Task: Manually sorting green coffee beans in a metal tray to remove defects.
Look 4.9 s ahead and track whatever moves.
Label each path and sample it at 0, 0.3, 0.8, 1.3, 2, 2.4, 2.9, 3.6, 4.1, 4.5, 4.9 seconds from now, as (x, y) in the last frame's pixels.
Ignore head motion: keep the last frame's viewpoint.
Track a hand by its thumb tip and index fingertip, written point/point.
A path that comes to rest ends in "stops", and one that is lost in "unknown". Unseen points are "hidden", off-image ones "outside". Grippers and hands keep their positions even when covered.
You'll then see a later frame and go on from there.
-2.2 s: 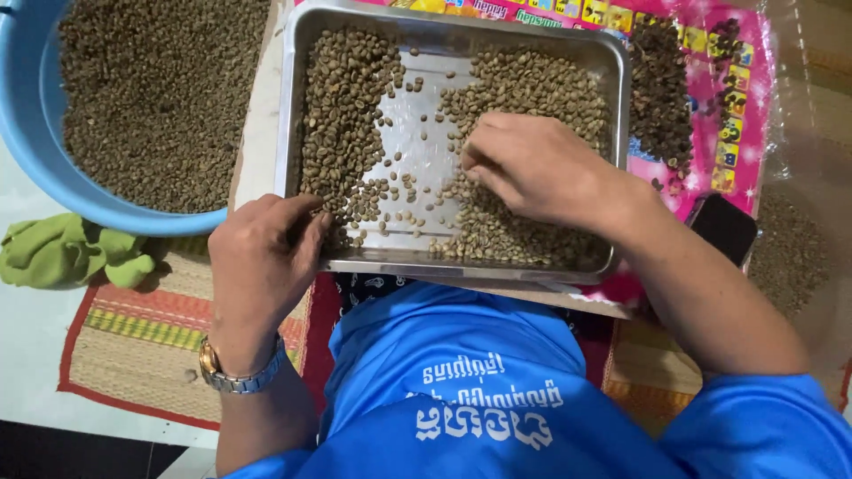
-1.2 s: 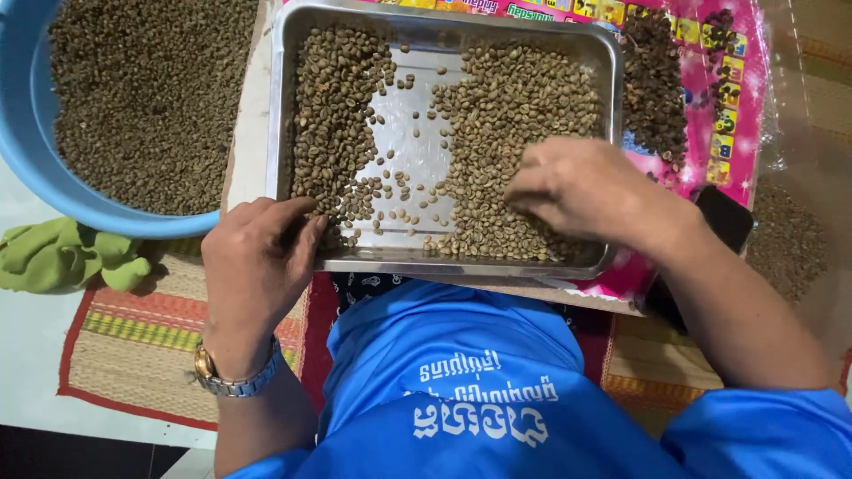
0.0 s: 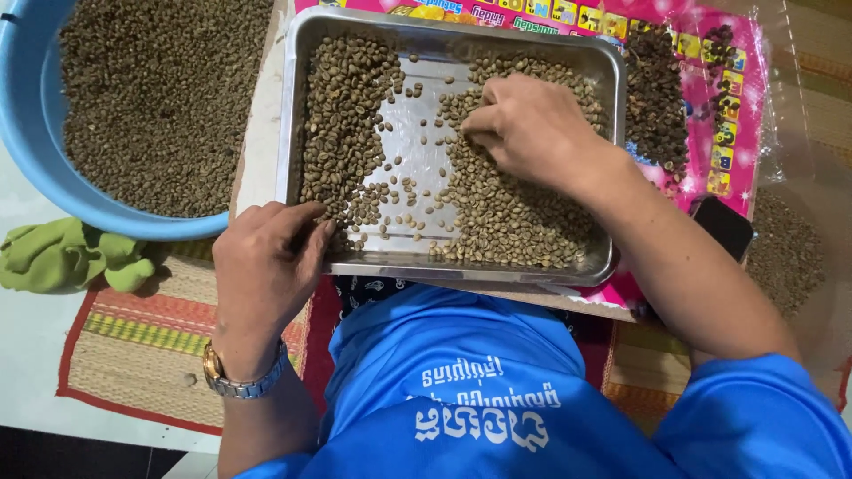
left hand: (326, 227)/(320, 211) (323, 229)/(319, 214) (325, 225)/(321, 212) (275, 208)/(269, 188) (320, 213)/(323, 207) (339, 215)/(340, 205) (336, 221)/(332, 201) (331, 209)/(335, 201) (373, 199)/(379, 203) (379, 207)/(389, 207) (403, 209)/(408, 214)
right hand: (477, 129)/(469, 131) (437, 120)/(418, 94) (434, 192)/(424, 179) (410, 216)/(384, 216) (469, 187)/(451, 193) (407, 180)/(407, 190) (642, 99)/(652, 94) (440, 192)/(440, 198) (511, 168)/(514, 168) (498, 177)/(486, 160) (469, 177)/(442, 176)

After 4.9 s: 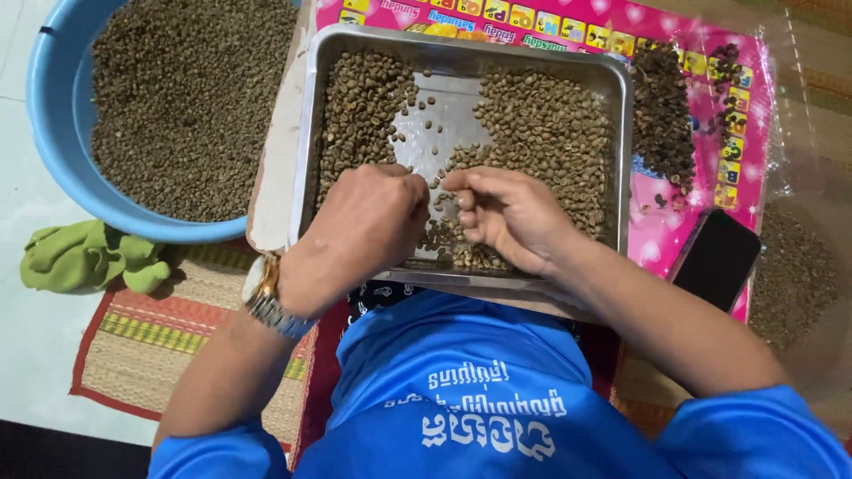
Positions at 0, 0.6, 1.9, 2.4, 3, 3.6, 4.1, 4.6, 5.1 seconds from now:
left hand: (408, 207)/(412, 212) (315, 199)/(311, 180) (351, 234)/(356, 229) (362, 239)/(352, 241) (404, 199)/(396, 203) (358, 241)/(348, 242) (451, 208)/(457, 208) (337, 207)/(334, 184) (322, 196)/(329, 191)
right hand: (471, 179)/(446, 177) (727, 53)/(686, 70) (419, 207)/(407, 210) (401, 195)/(393, 195) (425, 147)/(399, 180) (476, 151)/(444, 179) (471, 165)/(436, 192) (649, 120)/(661, 84) (422, 211)/(419, 207)

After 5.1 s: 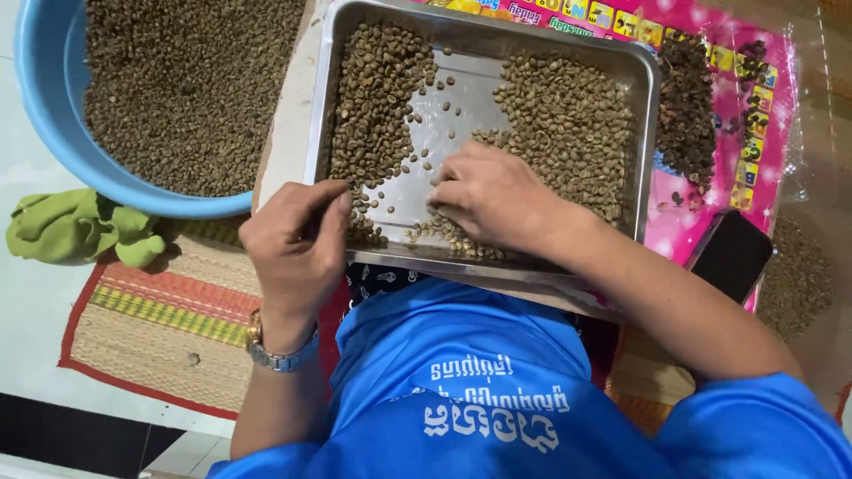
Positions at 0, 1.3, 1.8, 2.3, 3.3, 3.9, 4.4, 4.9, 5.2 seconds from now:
left hand: (342, 187)/(350, 183) (243, 190)/(272, 175) (260, 186)/(282, 174) (266, 187)/(287, 174) (243, 201)/(276, 181) (260, 199)/(281, 179) (252, 179)/(288, 167) (218, 190)/(237, 157) (221, 196)/(239, 159)
right hand: (441, 204)/(438, 200) (455, 194)/(438, 195) (491, 198)/(476, 198) (418, 209)/(404, 211) (378, 186)/(372, 189) (573, 141)/(573, 140) (621, 134)/(615, 111) (364, 230)/(352, 230) (430, 184)/(420, 182)

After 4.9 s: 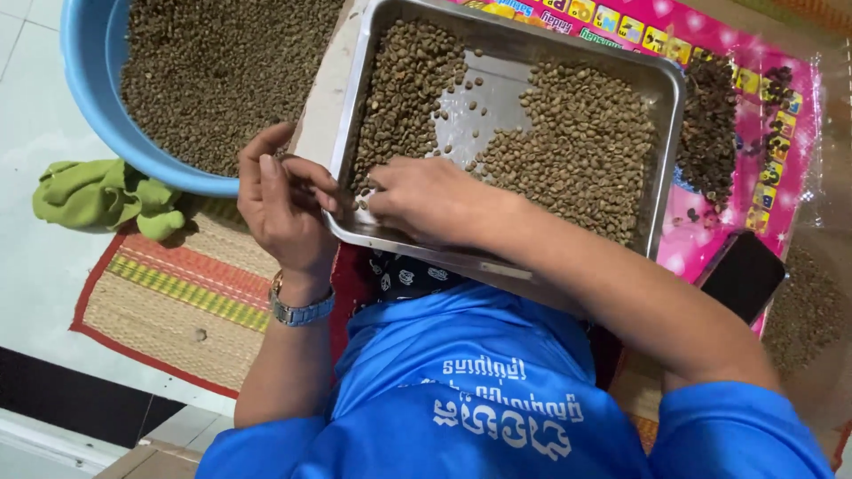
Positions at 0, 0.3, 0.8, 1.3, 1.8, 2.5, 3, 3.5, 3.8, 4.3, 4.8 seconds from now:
left hand: (259, 158)/(279, 128) (261, 163)/(281, 130) (267, 162)/(289, 131) (277, 156)/(299, 124) (305, 144)/(333, 136) (270, 162)/(308, 144) (275, 163)/(311, 146) (279, 162)/(312, 146) (287, 160)/(317, 145) (288, 159)/(317, 143) (451, 194)/(455, 174)
right hand: (389, 213)/(378, 211) (460, 171)/(449, 169) (449, 175)/(443, 179) (619, 112)/(619, 101) (750, 120)/(751, 81) (449, 193)/(413, 178) (370, 176)/(385, 183) (420, 180)/(414, 183) (414, 181)/(410, 187) (402, 189)/(398, 194) (458, 192)/(460, 185)

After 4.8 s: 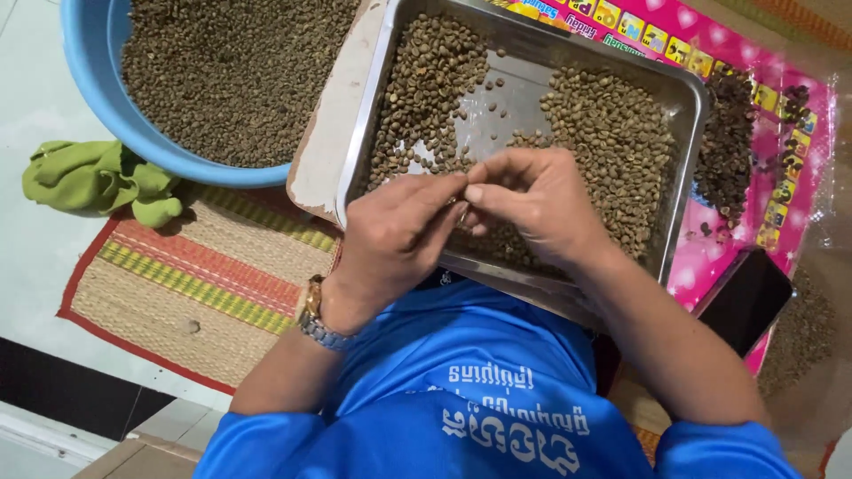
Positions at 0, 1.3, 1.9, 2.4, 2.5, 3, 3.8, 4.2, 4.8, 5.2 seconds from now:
pale coffee bean: (466, 184) (487, 183) (496, 201) (499, 194) (485, 184) hidden hidden hidden hidden hidden
left hand: (463, 198)/(469, 178) (481, 182)/(486, 185) (489, 205)/(488, 208) (489, 197)/(498, 206) (477, 186)/(491, 191) (523, 182)/(524, 188) (446, 202)/(460, 191) (415, 193)/(420, 192) (392, 193)/(397, 183) (382, 188)/(389, 179)
right hand: (468, 195)/(470, 188) (500, 187)/(487, 187) (502, 203)/(500, 206) (534, 196)/(534, 184) (552, 190)/(551, 180) (552, 191)/(541, 180) (783, 139)/(792, 105) (503, 218)/(494, 217) (530, 209)/(522, 205) (495, 203)/(485, 197)

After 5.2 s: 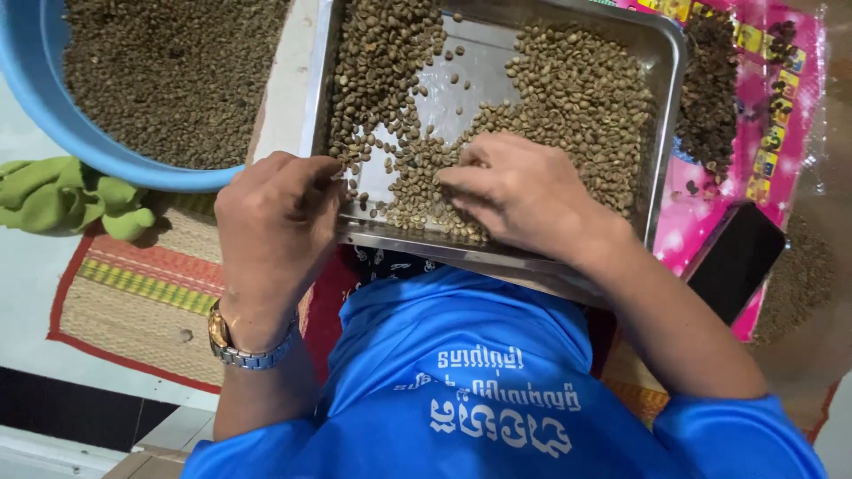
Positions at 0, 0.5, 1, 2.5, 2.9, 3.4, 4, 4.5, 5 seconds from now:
left hand: (334, 183)/(337, 173) (355, 181)/(358, 172) (359, 157)/(375, 154) (361, 148)/(374, 150) (354, 159)/(358, 162) (354, 176)/(349, 182) (375, 145)/(379, 127) (416, 192)/(410, 151) (373, 154)/(361, 122)
right hand: (459, 188)/(448, 182) (426, 167)/(420, 164) (412, 149)/(410, 155) (784, 90)/(778, 64) (607, 105)/(601, 92) (446, 125)/(455, 123) (747, 71)/(742, 43) (421, 118)/(391, 98) (420, 110)/(383, 80)

